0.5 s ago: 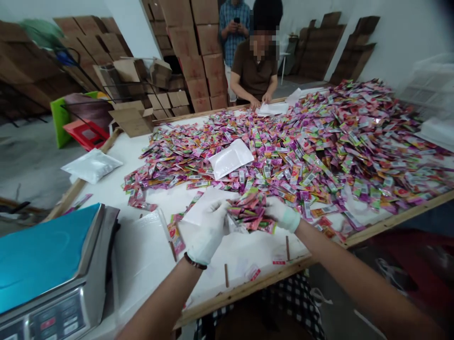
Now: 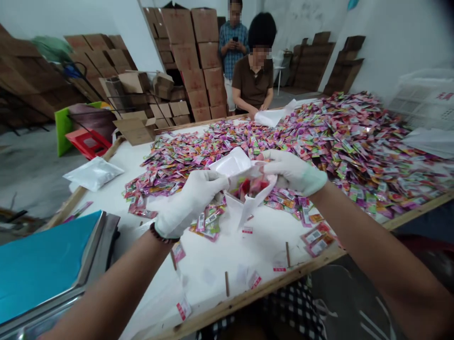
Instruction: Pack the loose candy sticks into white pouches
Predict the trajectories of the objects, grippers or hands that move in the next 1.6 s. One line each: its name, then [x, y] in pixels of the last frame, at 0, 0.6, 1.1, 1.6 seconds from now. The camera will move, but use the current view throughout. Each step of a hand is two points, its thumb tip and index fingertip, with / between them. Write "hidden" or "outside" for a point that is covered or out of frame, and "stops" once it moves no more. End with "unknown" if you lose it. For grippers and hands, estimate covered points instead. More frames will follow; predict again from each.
white padded pouch: [245, 194] [233, 215] stops
left hand: [229, 183]/[225, 193] [248, 220]/[249, 220] [258, 227]/[259, 217] [250, 236]/[256, 234]
right hand: [255, 170]/[258, 164] [271, 232]/[270, 221] [266, 253]/[262, 254] [276, 283]/[277, 288]

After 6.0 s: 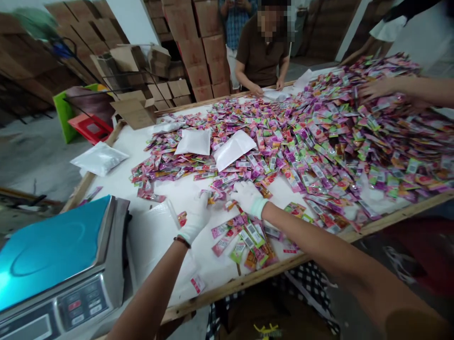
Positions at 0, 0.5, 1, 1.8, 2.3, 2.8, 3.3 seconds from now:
left hand: [210, 204]/[211, 198] [227, 221]/[225, 217] [222, 226]/[222, 220] [224, 209]/[234, 203] [234, 212]/[236, 207] [243, 241]/[245, 237] [240, 234]/[234, 230]
right hand: [237, 200]/[235, 200] [251, 225]/[249, 218] unknown

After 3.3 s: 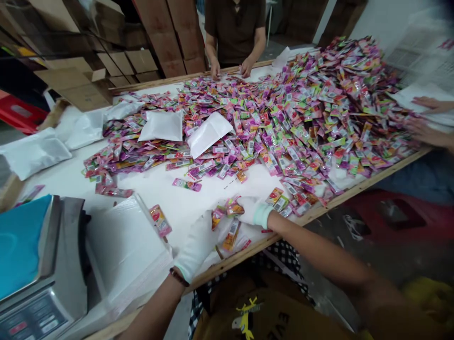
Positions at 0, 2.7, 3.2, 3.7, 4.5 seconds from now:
white padded pouch: [128, 249] [128, 249] [125, 254] [183, 219] [165, 226]
bunch of wrapped candy sticks: [227, 223] [233, 206] [238, 212] [229, 225] [221, 220]
right hand: [238, 217]/[236, 210] [225, 216]/[227, 217] [232, 221]/[231, 219] [239, 233]/[227, 213] [223, 228]/[220, 212]

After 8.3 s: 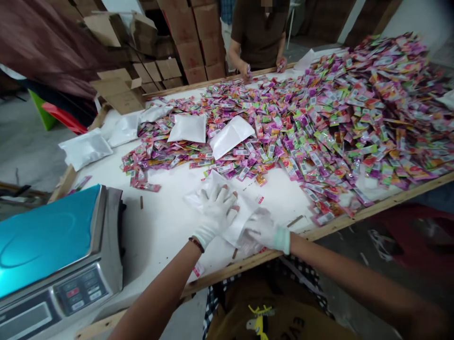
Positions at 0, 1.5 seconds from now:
left hand: [235, 208]/[237, 196] [218, 248]/[223, 247]

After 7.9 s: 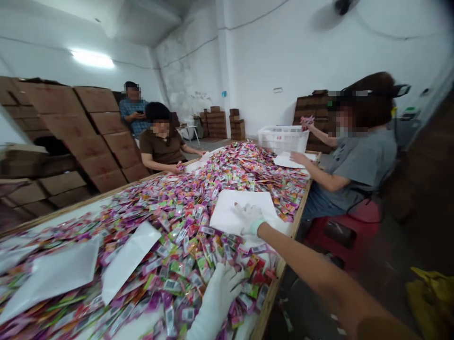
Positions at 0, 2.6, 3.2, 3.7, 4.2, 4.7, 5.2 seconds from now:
right hand: [237, 230]/[236, 221] outside [235, 275]/[230, 256] [237, 331]/[230, 332] [222, 302]/[221, 296] outside outside/[224, 339]

